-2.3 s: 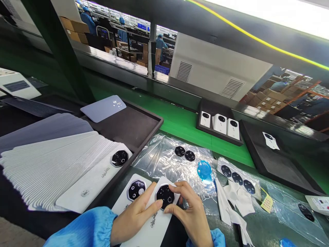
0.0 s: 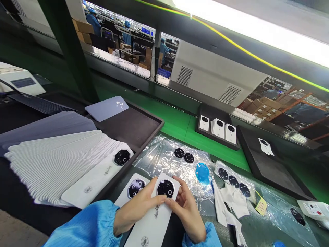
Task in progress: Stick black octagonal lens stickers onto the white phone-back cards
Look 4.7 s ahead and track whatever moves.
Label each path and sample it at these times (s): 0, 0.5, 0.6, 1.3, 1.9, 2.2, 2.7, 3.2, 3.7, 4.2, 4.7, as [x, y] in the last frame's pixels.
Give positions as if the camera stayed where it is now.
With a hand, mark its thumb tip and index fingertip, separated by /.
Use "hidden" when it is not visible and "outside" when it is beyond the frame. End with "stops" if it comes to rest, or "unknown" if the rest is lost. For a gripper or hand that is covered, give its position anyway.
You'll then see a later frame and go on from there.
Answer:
white phone-back card: [155, 215] [159, 214] [159, 213] [158, 213] [159, 212] [156, 212] [156, 211] [154, 224] [155, 210] [155, 207] [155, 206]
black octagonal lens sticker: [166, 189] [167, 188] [167, 188] [165, 188] [167, 187] [165, 188] [165, 189] [161, 200] [166, 189] [166, 183] [166, 183]
left hand: [170, 192]/[170, 183] [169, 188]/[168, 177] [169, 188]/[167, 175] [166, 192]/[164, 178] [165, 183]/[166, 178] [163, 183]/[163, 180] [161, 177]/[162, 181] [164, 184]/[158, 189] [166, 192]/[165, 181] [165, 183]/[164, 182] [162, 178]/[163, 179]
right hand: [168, 196]/[171, 177] [173, 187]/[173, 175] [170, 189]/[173, 174] [170, 190]/[171, 173] [172, 186]/[170, 175] [171, 185]/[170, 175] [171, 186]/[170, 176] [166, 186]/[165, 193] [170, 186]/[170, 181] [167, 189]/[166, 178] [169, 186]/[165, 180]

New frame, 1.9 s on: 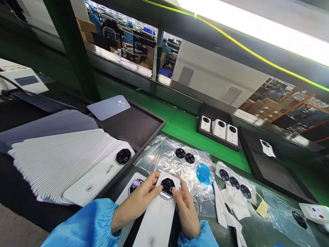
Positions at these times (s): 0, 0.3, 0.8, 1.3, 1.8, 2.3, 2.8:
white phone-back card: [159, 212] [157, 212] [156, 211] [155, 224] [156, 210] [156, 207] [156, 206]
black octagonal lens sticker: [168, 187] [166, 188] [166, 189] [162, 200] [167, 189] [167, 183] [167, 183]
left hand: [166, 183]/[167, 178] [164, 183]/[164, 180] [163, 177]/[163, 181] [165, 184]/[159, 189] [168, 193]/[166, 181] [166, 183]/[165, 182] [163, 178]/[165, 180]
right hand: [173, 186]/[171, 175] [172, 186]/[171, 175] [172, 186]/[171, 176] [168, 187]/[166, 193] [172, 186]/[171, 181] [168, 190]/[167, 178] [171, 186]/[167, 180]

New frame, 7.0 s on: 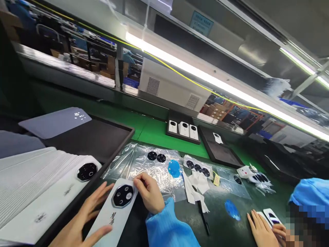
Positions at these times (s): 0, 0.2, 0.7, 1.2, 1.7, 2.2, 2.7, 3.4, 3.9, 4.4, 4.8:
white phone-back card: [112, 220] [128, 214] [134, 209] [133, 210] [137, 211] [141, 207] stops
black octagonal lens sticker: [161, 158] [161, 158] [161, 157] [160, 157] [164, 167] [164, 171] [163, 173] stops
right hand: [133, 179]/[130, 186] [148, 167]/[146, 172] [158, 155]/[160, 153] [160, 161]/[157, 152] [163, 170]/[163, 160] [163, 175]/[163, 166] [162, 175]/[162, 167] stops

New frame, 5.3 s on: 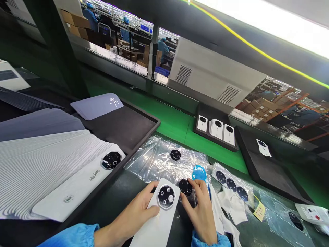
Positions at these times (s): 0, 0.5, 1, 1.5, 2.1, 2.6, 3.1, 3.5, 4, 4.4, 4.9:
white phone-back card: [156, 221] [156, 221] [156, 221] [156, 221] [156, 220] [154, 221] [154, 222] [151, 224] [139, 246] [140, 245] [143, 243]
black octagonal lens sticker: [185, 187] [185, 188] [185, 188] [192, 186] [171, 223] [169, 222] [170, 221] [167, 238] outside outside outside
left hand: [164, 210]/[166, 186] [166, 210]/[167, 187] [167, 210]/[167, 185] [167, 209]/[167, 187] [161, 208]/[167, 186] [159, 211]/[167, 188] [161, 211]/[166, 189] [156, 210]/[163, 186] [139, 223]/[152, 215] [152, 207]/[162, 209] [153, 208]/[163, 214]
right hand: [184, 189]/[186, 180] [184, 191]/[186, 180] [185, 191]/[186, 180] [190, 191]/[193, 180] [165, 230]/[174, 204] [164, 226]/[170, 201] [165, 231]/[171, 200] [195, 211]/[192, 191] outside/[161, 236] outside outside/[151, 246]

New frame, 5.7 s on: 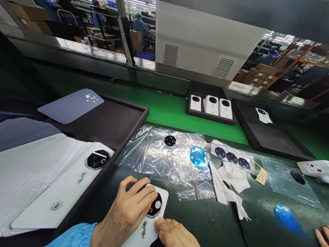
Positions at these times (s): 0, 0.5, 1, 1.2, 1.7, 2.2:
left hand: [150, 193]/[160, 195] [156, 196]/[162, 195] [151, 196]/[161, 197] [149, 195]/[161, 196] [155, 198]/[162, 196] [155, 200]/[163, 193]
right hand: [164, 240]/[153, 231] [166, 237]/[153, 229] [168, 241]/[157, 244] [166, 245]/[158, 246] unknown

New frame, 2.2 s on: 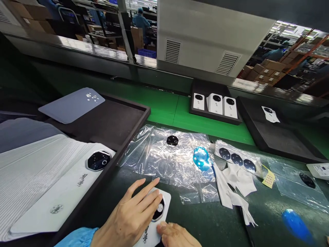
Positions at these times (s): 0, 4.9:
left hand: [157, 204]/[166, 197] [140, 201]/[149, 197]

